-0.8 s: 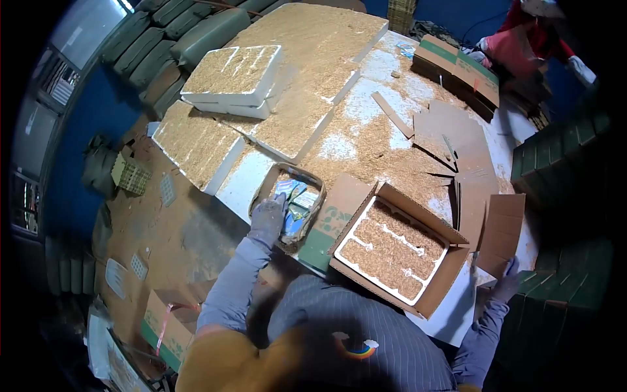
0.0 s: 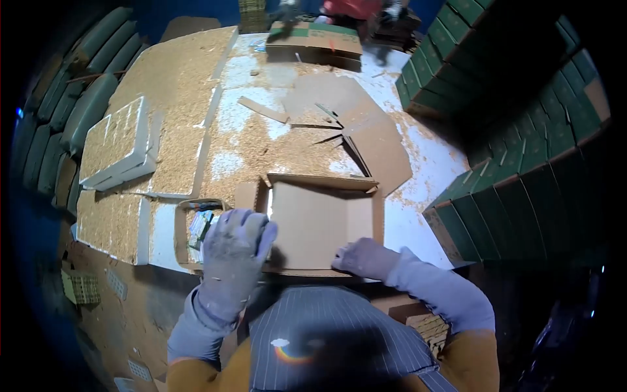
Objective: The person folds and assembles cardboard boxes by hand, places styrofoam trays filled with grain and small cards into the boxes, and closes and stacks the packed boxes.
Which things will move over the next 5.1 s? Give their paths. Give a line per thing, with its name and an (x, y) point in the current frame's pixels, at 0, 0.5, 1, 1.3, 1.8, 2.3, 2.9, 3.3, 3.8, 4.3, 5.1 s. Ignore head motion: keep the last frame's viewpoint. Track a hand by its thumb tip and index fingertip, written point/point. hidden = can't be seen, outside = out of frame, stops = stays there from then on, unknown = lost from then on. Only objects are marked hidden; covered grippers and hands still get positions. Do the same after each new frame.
green and brown cardboard box: (318, 227) (321, 227) (314, 237) (480, 304) hidden hidden hidden hidden hidden hidden hidden
green and brown cardboard box: (334, 214) (334, 214) (334, 214) (334, 214) (334, 214) (334, 214) (334, 214) (279, 226) (276, 220) (288, 240) (289, 209)
left hand: (274, 230)/(265, 226) (260, 204)/(261, 194) (284, 233)/(272, 221) (474, 155)/(473, 131) (591, 146)/(598, 140) unknown
right hand: (346, 261)/(346, 259) (377, 219)/(373, 208) (354, 246)/(368, 226) (470, 340)/(471, 328) unknown

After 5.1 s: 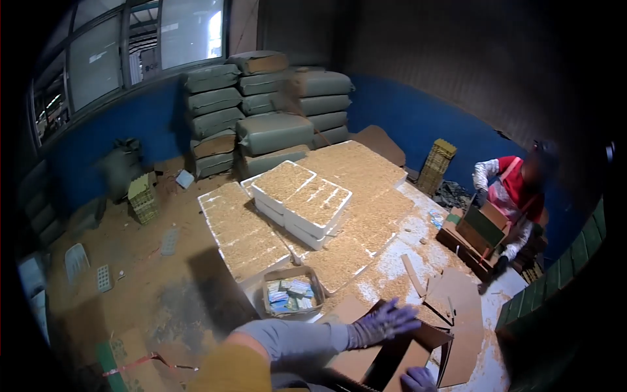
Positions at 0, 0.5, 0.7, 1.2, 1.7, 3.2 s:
green and brown cardboard box: (397, 358) (387, 348) (391, 353) (380, 367) (375, 366) (375, 359)
styrofoam tray of grain: (318, 205) (318, 205) (318, 205) (320, 205) (339, 211) (369, 359)
left hand: (394, 334)/(417, 328) (340, 357)/(369, 340) (356, 323)/(357, 318) (309, 208)/(288, 216) (324, 209)/(320, 208) (298, 292)/(298, 284)
right hand: outside/(401, 378) (431, 362)/(434, 351) (443, 345)/(436, 341) (433, 360)/(426, 359) (432, 361)/(425, 358) (444, 377)/(461, 369)

